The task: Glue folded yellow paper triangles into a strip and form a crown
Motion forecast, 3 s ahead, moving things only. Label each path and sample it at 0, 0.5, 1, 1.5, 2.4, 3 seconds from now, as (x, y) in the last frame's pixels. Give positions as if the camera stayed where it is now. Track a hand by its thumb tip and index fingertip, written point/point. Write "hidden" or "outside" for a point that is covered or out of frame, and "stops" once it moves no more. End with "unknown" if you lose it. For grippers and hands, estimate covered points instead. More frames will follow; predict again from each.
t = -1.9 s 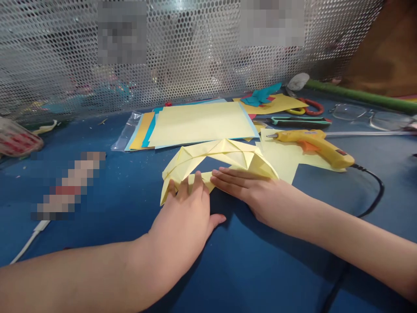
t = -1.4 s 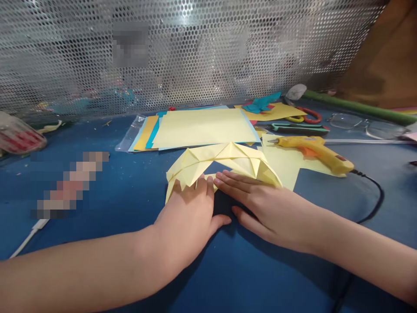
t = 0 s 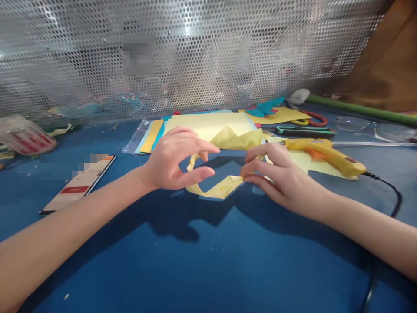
yellow folded paper crown: (225, 162) (230, 164) (228, 161) (234, 164) (225, 191) (229, 194)
left hand: (220, 173)/(219, 159) (215, 198)/(202, 185) (196, 183)/(190, 192) (220, 192)/(214, 179) (218, 187)/(230, 155) (201, 171)/(225, 149)
right hand: (249, 172)/(240, 177) (260, 166)/(251, 172) (262, 167)/(255, 168) (249, 188)/(264, 178) (251, 205)/(266, 170) (278, 136)/(244, 152)

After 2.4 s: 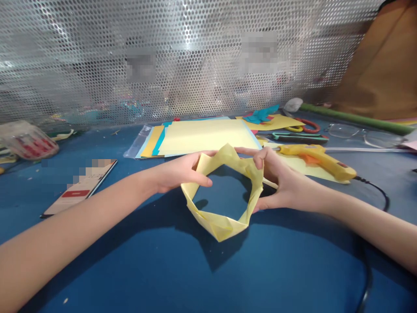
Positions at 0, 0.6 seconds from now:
left hand: (216, 189)/(227, 159) (200, 174)/(223, 154)
right hand: (248, 207)/(261, 173) (270, 142)/(240, 156)

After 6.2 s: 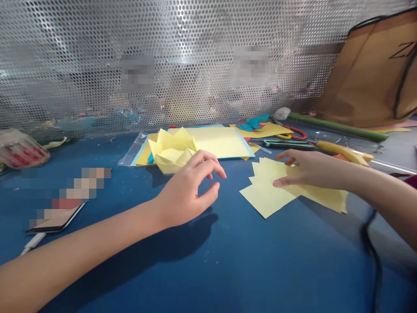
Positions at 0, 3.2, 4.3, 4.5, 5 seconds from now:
bunch of small yellow paper sheets: (280, 185) (260, 211) (242, 195) stops
left hand: (220, 181)/(225, 183) (249, 271)/(234, 175) (228, 202)/(229, 166) (228, 200)/(234, 187) (230, 199)/(228, 179)
right hand: (270, 181)/(274, 162) (278, 234)/(245, 180) (249, 193)/(235, 175) (249, 189)/(237, 175) (245, 189)/(239, 177)

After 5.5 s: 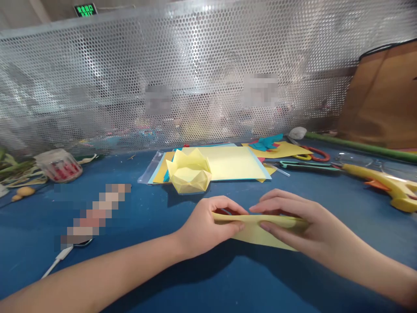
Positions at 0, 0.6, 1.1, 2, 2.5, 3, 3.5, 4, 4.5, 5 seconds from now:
bunch of small yellow paper sheets: (259, 229) (259, 232) (261, 221) (266, 235) (248, 259) (242, 221) (239, 231) (233, 224) (234, 228) (232, 219)
left hand: (247, 229)/(247, 222) (250, 248)/(245, 241) (246, 222)/(235, 237) (260, 232)/(230, 240) (240, 250)/(228, 249) (272, 291)/(274, 212) (271, 268)/(270, 233) (267, 228)/(268, 221) (271, 245)/(268, 232) (273, 239)/(266, 224)
right hand: (259, 220)/(249, 213) (261, 232)/(256, 231) (262, 230)/(259, 225) (268, 246)/(239, 209) (266, 263)/(261, 281) (265, 229)/(269, 254) (252, 244)/(253, 255) (252, 227)/(254, 234) (258, 231)/(269, 243) (256, 233)/(269, 238)

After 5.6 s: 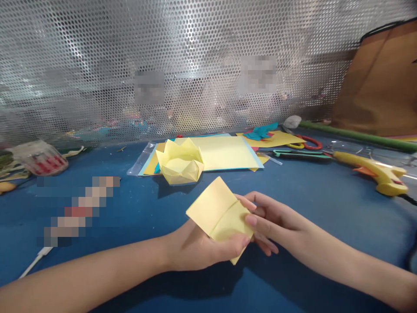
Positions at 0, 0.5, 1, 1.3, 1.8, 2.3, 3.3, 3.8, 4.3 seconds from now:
bunch of small yellow paper sheets: (221, 217) (223, 214) (222, 224) (226, 228) (239, 194) (249, 208) (249, 236) (246, 240) (248, 247)
left hand: (263, 242)/(257, 211) (267, 247)/(264, 227) (251, 274)/(271, 218) (253, 270)/(278, 219) (263, 229)/(242, 211) (261, 247)/(251, 205) (242, 229)/(241, 236) (249, 227)/(240, 235) (246, 230)/(243, 245)
right hand: (242, 214)/(241, 224) (244, 222)/(250, 251) (240, 239)/(246, 263) (236, 254)/(241, 267) (243, 208)/(258, 213) (245, 220)/(242, 217) (241, 223)/(246, 222) (241, 229)/(246, 235) (246, 231)/(254, 242)

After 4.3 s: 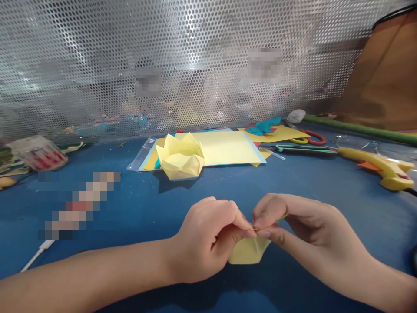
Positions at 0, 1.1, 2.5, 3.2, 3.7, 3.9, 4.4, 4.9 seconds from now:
bunch of small yellow paper sheets: (251, 243) (253, 234) (265, 242) (263, 250) (258, 242) (264, 246) (258, 232) (248, 226)
left hand: (249, 226)/(246, 241) (265, 230)/(252, 237) (246, 225)/(251, 246) (243, 225)/(250, 239) (240, 218)/(250, 235) (237, 220)/(253, 238) (235, 213)/(249, 229) (254, 222)/(251, 226)
right hand: (250, 227)/(258, 238) (257, 225)/(265, 241) (256, 243)/(256, 246) (260, 252)/(261, 256) (266, 227)/(255, 242) (265, 229)/(265, 247) (261, 223)/(253, 230) (250, 218)/(257, 229)

